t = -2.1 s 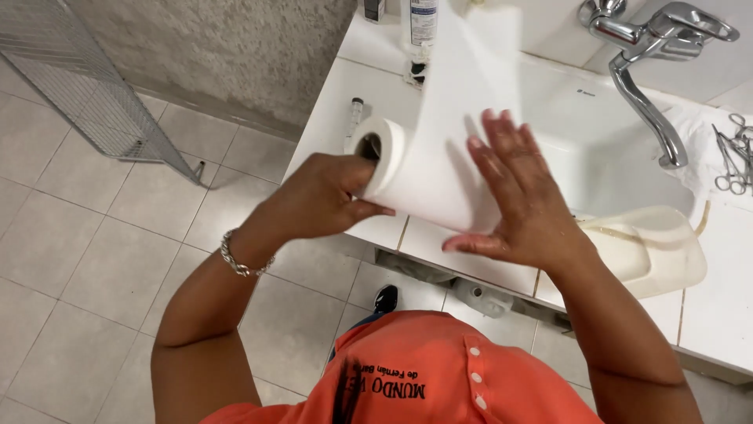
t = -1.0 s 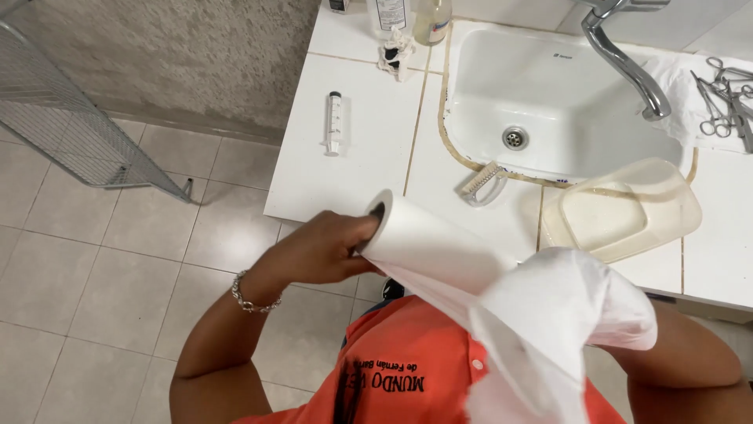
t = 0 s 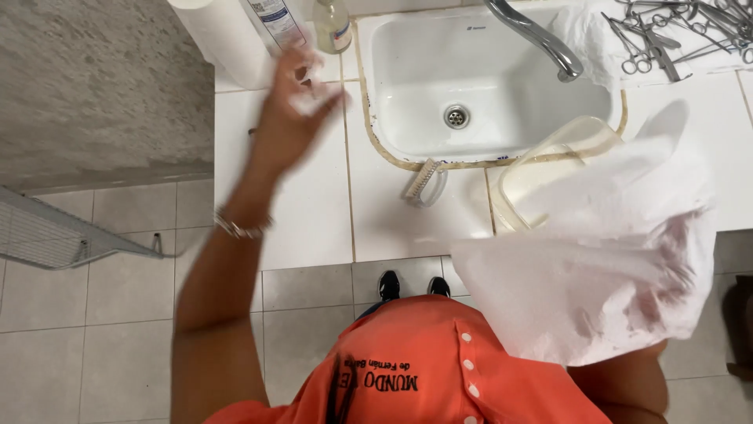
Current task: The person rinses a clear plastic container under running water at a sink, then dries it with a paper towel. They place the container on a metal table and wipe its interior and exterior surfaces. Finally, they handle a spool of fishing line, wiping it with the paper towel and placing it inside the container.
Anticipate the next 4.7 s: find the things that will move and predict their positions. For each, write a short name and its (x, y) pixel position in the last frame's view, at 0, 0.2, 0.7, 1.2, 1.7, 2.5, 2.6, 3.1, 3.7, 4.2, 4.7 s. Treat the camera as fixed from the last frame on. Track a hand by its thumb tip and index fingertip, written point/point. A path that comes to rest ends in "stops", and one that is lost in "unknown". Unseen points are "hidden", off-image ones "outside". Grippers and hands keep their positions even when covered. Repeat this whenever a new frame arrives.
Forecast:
white paper towel sheet: (551, 195) (558, 164) (465, 121) (723, 190) (704, 186) (515, 21) (529, 22) (636, 102) outside outside outside
clear plastic container: (555, 171) (555, 171) (555, 171) (555, 170) (424, 67) (472, 84) (479, 80) (504, 81) (658, 223) outside outside
left hand: (343, 98)/(313, 64) (471, 231)/(457, 255) (480, 141)/(476, 121) (528, 224)/(514, 225) (369, 64)/(380, 80) (468, 99)/(459, 138) (468, 88)/(455, 134) (524, 111)/(484, 153) (673, 256)/(609, 261) outside outside

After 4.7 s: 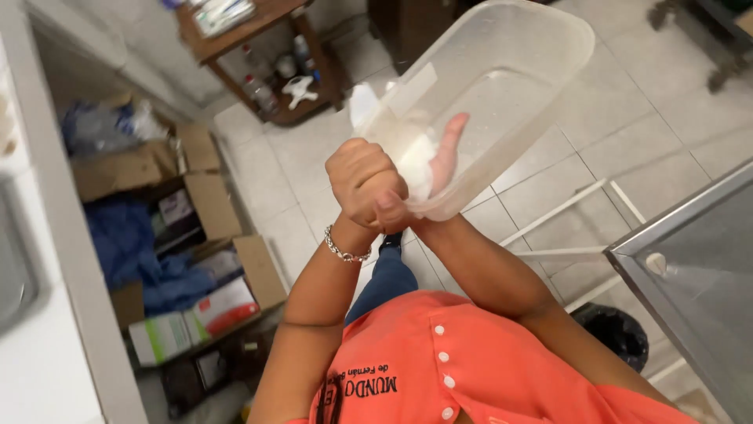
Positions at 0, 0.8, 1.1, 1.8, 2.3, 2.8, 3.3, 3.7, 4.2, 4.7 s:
white paper towel sheet: (394, 135) outside outside outside outside outside outside outside outside outside
clear plastic container: (476, 108) outside outside outside outside hidden hidden hidden outside outside
left hand: (386, 189)/(391, 203) outside outside outside outside unknown
right hand: (436, 124)/(397, 157) outside outside outside outside outside outside outside outside outside

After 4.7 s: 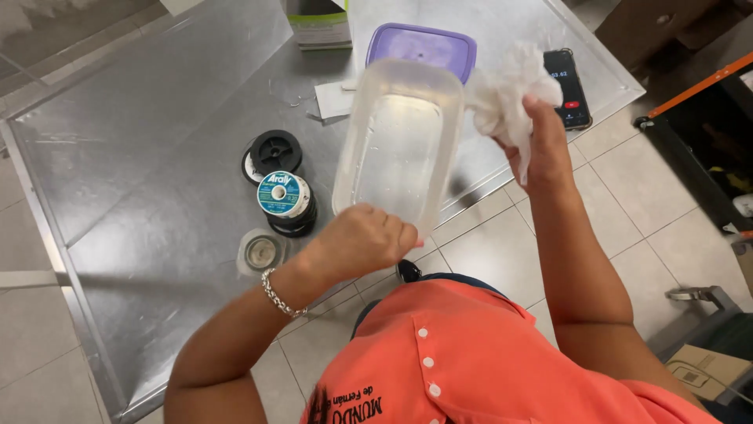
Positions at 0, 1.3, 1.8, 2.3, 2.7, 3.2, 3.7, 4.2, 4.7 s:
white paper towel sheet: (512, 97) (395, 105) (385, 129) (391, 166) (353, 189) (462, 46) (357, 78) (424, 99) (428, 106)
clear plastic container: (398, 147) (330, 127) (348, 114) (355, 110) (345, 109) (340, 114) (352, 118) (374, 119) (380, 122)
left hand: (412, 228)/(390, 238) (339, 172)/(277, 96) (346, 168)/(290, 81) (343, 138)/(311, 63) (329, 120)/(327, 71) (337, 126)/(299, 79) (345, 136)/(310, 84) (365, 137)/(332, 81) (367, 140)/(339, 82)
right hand: (517, 99)/(502, 83) (435, 60)/(375, 57) (451, 133)/(399, 177) (387, 212)/(370, 207) (358, 258)/(331, 189) (469, 66)/(452, 90) (382, 97)/(353, 97) (421, 74)/(411, 108) (414, 94)/(405, 111)

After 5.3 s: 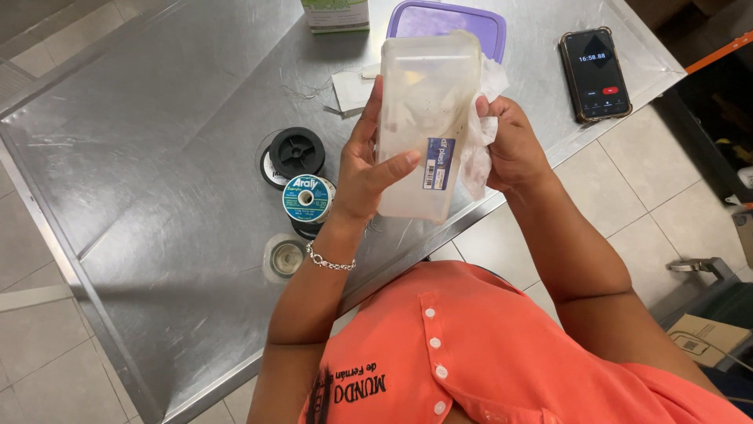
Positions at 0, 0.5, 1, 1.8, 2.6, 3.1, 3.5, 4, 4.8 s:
white paper towel sheet: (480, 120) (482, 120) (479, 127) (486, 73) (453, 106) (402, 153) (399, 183) (401, 54) (436, 74)
clear plastic container: (426, 127) (430, 126) (427, 120) (424, 114) (379, 117) (394, 118) (392, 124) (380, 122) (403, 120)
left hand: (415, 154)/(380, 81) (419, 156)/(384, 83) (421, 153)/(376, 78) (427, 156)/(371, 89) (331, 125)/(368, 106) (353, 133)/(374, 95) (344, 140)/(375, 89) (352, 147)/(360, 83) (377, 157)/(370, 100)
right hand: (479, 101)/(467, 134) (482, 104)/(466, 136) (479, 114)/(453, 135) (481, 67)/(462, 74) (472, 121)/(453, 92) (410, 177)/(400, 164) (424, 209)/(427, 208) (407, 93)/(404, 82) (523, 49)/(417, 51)

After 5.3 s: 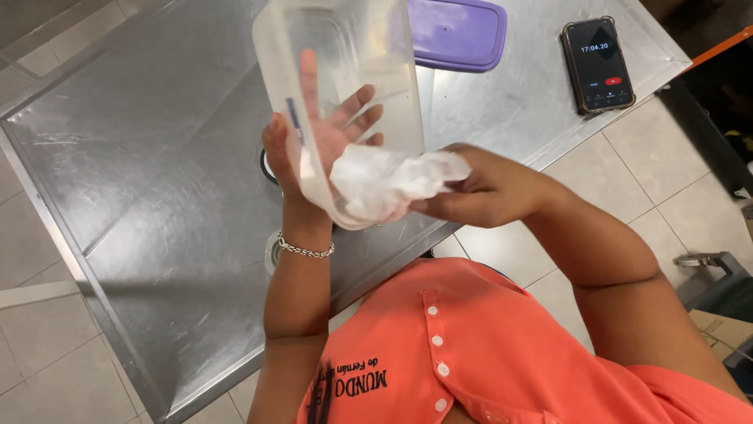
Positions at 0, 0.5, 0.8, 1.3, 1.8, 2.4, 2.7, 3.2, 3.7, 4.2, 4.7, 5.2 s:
white paper towel sheet: (388, 179) (338, 98) (366, 73) (362, 197) (483, 177) (439, 79) (451, 78) (516, 70) (447, 65) (426, 66) (468, 86) (427, 156)
clear plastic container: (341, 106) (373, 115) (390, 119) (404, 137) (311, 110) (401, 87) (392, 95) (385, 119) (417, 165) (430, 169) (432, 124) (418, 106)
left hand: (279, 121)/(311, 59) (302, 126)/(346, 70) (348, 141)/(370, 105) (360, 167)/(369, 112) (250, 139)/(273, 54) (322, 112)/(322, 75) (364, 112)/(320, 74) (358, 92)/(336, 106) (402, 137)/(374, 144) (409, 125)/(362, 136) (387, 89)/(363, 114) (363, 73)/(333, 105)
right hand: (414, 202)/(433, 205) (355, 151)/(346, 142) (359, 105)/(371, 76) (355, 199)/(360, 194) (486, 171)/(473, 170) (441, 107)/(451, 54) (441, 117)/(450, 65) (549, 75)/(527, 27) (473, 81)/(428, 72) (466, 80)/(429, 73) (484, 56)/(442, 29) (438, 145)/(414, 148)

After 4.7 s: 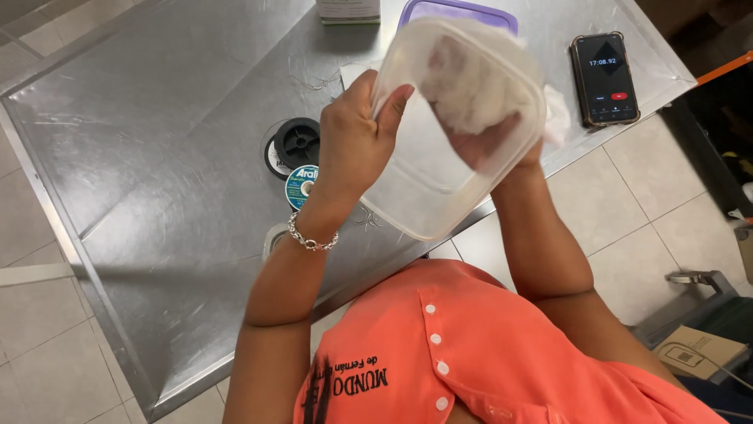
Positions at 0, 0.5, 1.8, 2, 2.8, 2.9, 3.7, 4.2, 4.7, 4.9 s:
white paper towel sheet: (485, 92) (437, 159) (451, 145) (454, 147) (503, 148) (511, 88) (399, 85) (459, 50) (463, 115) (466, 163)
clear plastic container: (447, 127) (434, 109) (418, 83) (449, 90) (411, 120) (429, 155) (486, 101) (467, 151) (489, 110) (542, 90)
left hand: (405, 89)/(377, 112) (382, 72)/(349, 102) (372, 74)/(363, 72) (394, 79)/(388, 76) (359, 99)/(336, 123) (396, 118)/(371, 132) (397, 111)/(383, 57) (437, 60)/(460, 43) (459, 156)/(464, 117) (454, 183)/(463, 172)
right hand: (504, 62)/(462, 33) (450, 149)/(425, 150) (503, 110)/(431, 103) (498, 113)/(415, 105) (509, 150)/(480, 123) (528, 87)/(512, 81) (532, 76)/(551, 34) (511, 96)/(486, 59) (545, 62)/(536, 30) (603, 53)/(594, 6)

